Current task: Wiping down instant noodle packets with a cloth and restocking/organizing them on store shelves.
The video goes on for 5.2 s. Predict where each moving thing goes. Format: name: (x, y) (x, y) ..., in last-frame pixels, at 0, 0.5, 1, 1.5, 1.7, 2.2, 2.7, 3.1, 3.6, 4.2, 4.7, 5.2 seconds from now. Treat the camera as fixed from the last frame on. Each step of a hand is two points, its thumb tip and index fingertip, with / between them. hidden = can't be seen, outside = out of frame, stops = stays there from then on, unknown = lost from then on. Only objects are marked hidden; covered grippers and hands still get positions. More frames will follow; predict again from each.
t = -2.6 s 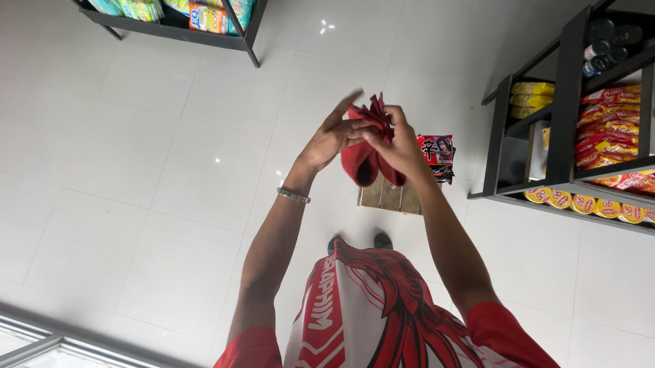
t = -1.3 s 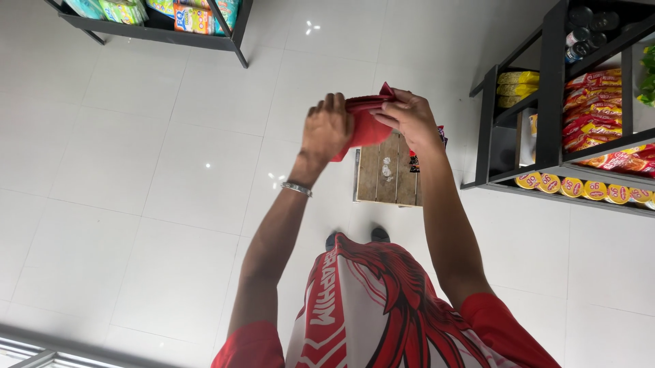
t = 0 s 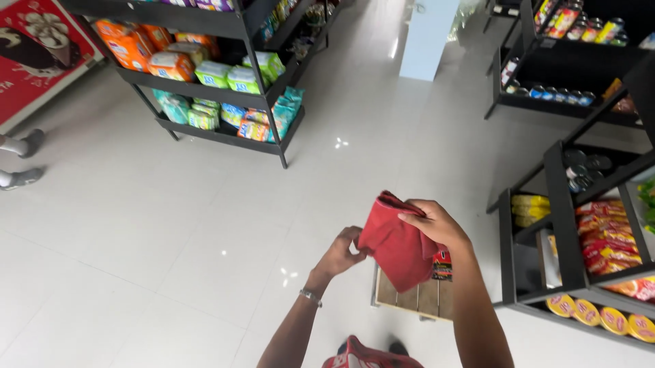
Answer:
red cloth: (397, 241) (385, 239) (367, 224) (369, 241) (377, 260) (385, 246) (384, 244) (397, 255) (419, 296) (477, 308) (492, 302) (486, 308)
red Shin Ramyun noodle packet: (442, 262) (442, 262) (442, 262) (442, 262) (442, 262) (442, 262) (442, 262) (442, 262) (442, 262) (442, 262) (441, 273) (425, 280)
left hand: (368, 255)/(369, 239) (359, 276)/(363, 266) (323, 224)/(330, 223) (374, 236)/(371, 196) (384, 240)/(369, 201) (368, 233)/(371, 230) (376, 236)/(377, 230) (381, 243)/(384, 238) (422, 264)/(426, 262) (484, 297)/(483, 290) (436, 274)/(417, 269) (429, 287)/(422, 282)
right hand: (400, 215)/(399, 216) (402, 202)/(396, 199) (390, 196)/(383, 193) (383, 233)/(385, 200) (380, 226)/(381, 218) (404, 218)/(401, 220) (402, 226)/(408, 232) (422, 229)/(422, 239) (436, 309)/(436, 281) (467, 315)/(465, 310) (502, 303)/(505, 292) (498, 310)/(498, 304)

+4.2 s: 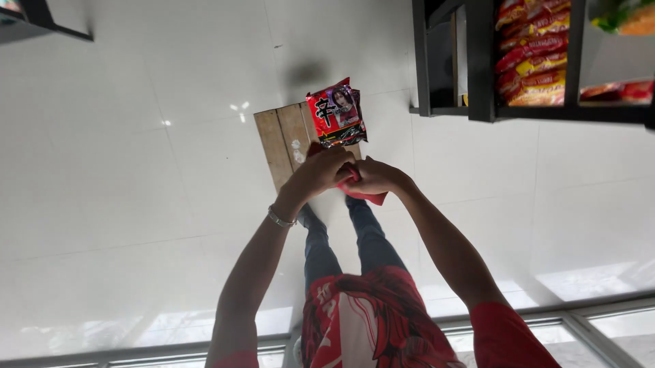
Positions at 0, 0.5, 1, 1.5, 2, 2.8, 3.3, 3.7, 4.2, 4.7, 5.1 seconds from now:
red cloth: (353, 182) (384, 146) (381, 150) (252, 147) (122, 289) outside outside outside (244, 348) outside outside
red Shin Ramyun noodle packet: (335, 112) (336, 116) (319, 136) (243, 179) (182, 303) outside outside outside outside outside outside
left hand: (352, 175)/(352, 165) (330, 119)/(311, 119) (324, 142)/(318, 136) (271, 198)/(261, 179) (127, 343)/(161, 295) outside outside outside outside outside outside
right hand: (347, 190)/(349, 176) (391, 144)/(399, 122) (390, 151)/(395, 136) (251, 215)/(227, 189) (129, 334)/(100, 305) outside outside outside (160, 364)/(151, 340) outside outside

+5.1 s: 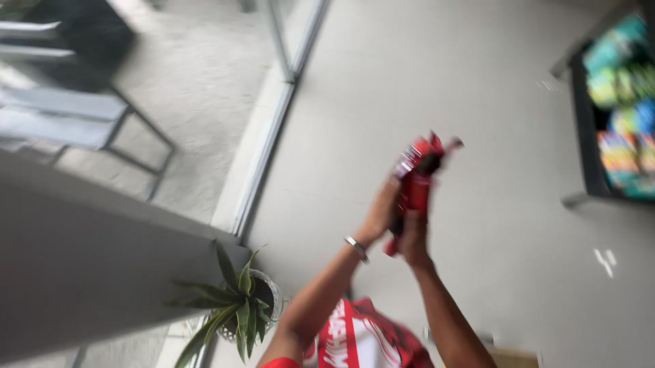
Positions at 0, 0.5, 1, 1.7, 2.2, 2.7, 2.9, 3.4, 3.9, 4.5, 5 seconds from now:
red cloth: (422, 194) (467, 176) (538, 241) (525, 287) (515, 314) (481, 354) (471, 350) (448, 348) stops
red Shin Ramyun noodle packet: (411, 169) (437, 153) (525, 186) (540, 236) (550, 298) (490, 322) (478, 310) (465, 313) outside outside outside
left hand: (395, 178)/(408, 166) (412, 139)/(439, 146) (508, 153)/(527, 176) (539, 194)/(552, 219) (545, 272)/(547, 295) (501, 303)/(489, 315) (493, 296)/(485, 304) (478, 306)/(472, 310) outside outside outside
right hand: (415, 212)/(416, 186) (457, 192)/(469, 167) (537, 237)/(549, 224) (525, 282)/(539, 279) (498, 301)/(531, 313) outside outside (442, 354)/(444, 351) outside outside outside

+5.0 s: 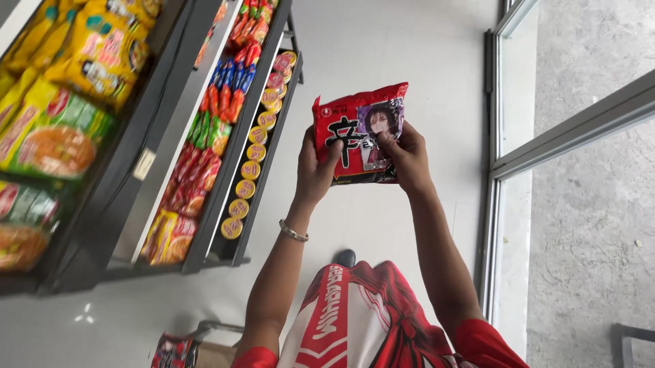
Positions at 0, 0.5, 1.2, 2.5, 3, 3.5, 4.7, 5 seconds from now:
red Shin Ramyun noodle packet: (360, 136) outside outside outside outside outside outside outside
left hand: (340, 144)/(335, 129) outside outside outside outside outside outside outside
right hand: (380, 133)/(376, 126) (372, 36)/outside outside outside outside outside outside outside

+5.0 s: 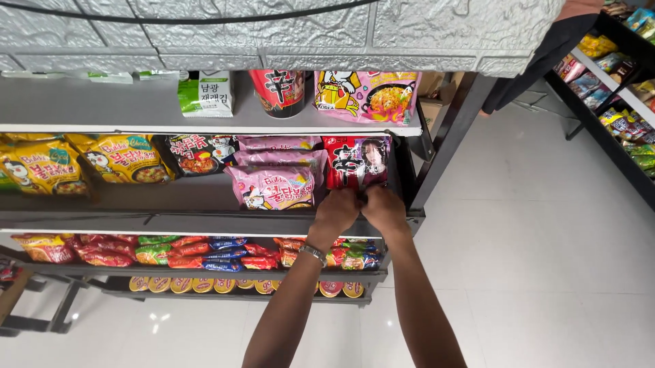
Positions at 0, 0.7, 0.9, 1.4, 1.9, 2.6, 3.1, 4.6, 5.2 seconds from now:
red cloth: outside outside outside outside outside outside outside outside (44, 298)
red Shin Ramyun noodle packet: (8, 238) (8, 238) (8, 238) (8, 238) (8, 238) (8, 238) (8, 238) (77, 223) (46, 198)
left hand: (358, 200)/(352, 200) (350, 216)/(353, 205) (277, 265)/(276, 240) outside outside outside outside (46, 213)/(48, 223) (23, 203)/(28, 200)
right hand: (365, 202)/(367, 197) (352, 220)/(351, 203) (289, 268)/(283, 239) (78, 354)/(66, 339) outside outside outside outside/(24, 237) (14, 267)/(34, 270)

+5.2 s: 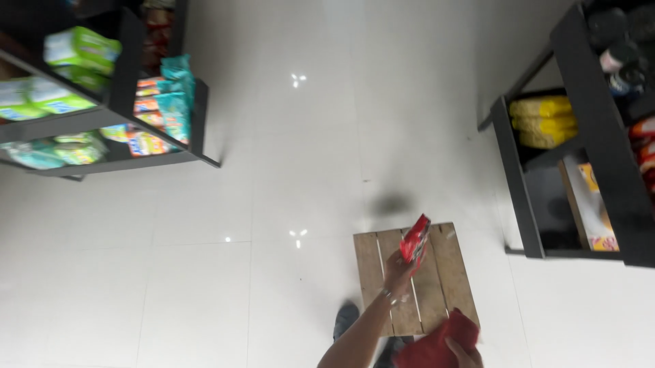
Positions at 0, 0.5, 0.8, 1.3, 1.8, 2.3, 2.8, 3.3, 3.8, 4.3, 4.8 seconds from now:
red cloth: (438, 346) (366, 333) (298, 322) (195, 317) (121, 366) outside outside outside outside outside outside
red Shin Ramyun noodle packet: (416, 241) (283, 356) outside outside outside outside outside outside outside outside outside
left hand: (417, 260)/(414, 253) outside/(308, 367) outside outside outside outside outside outside outside outside outside

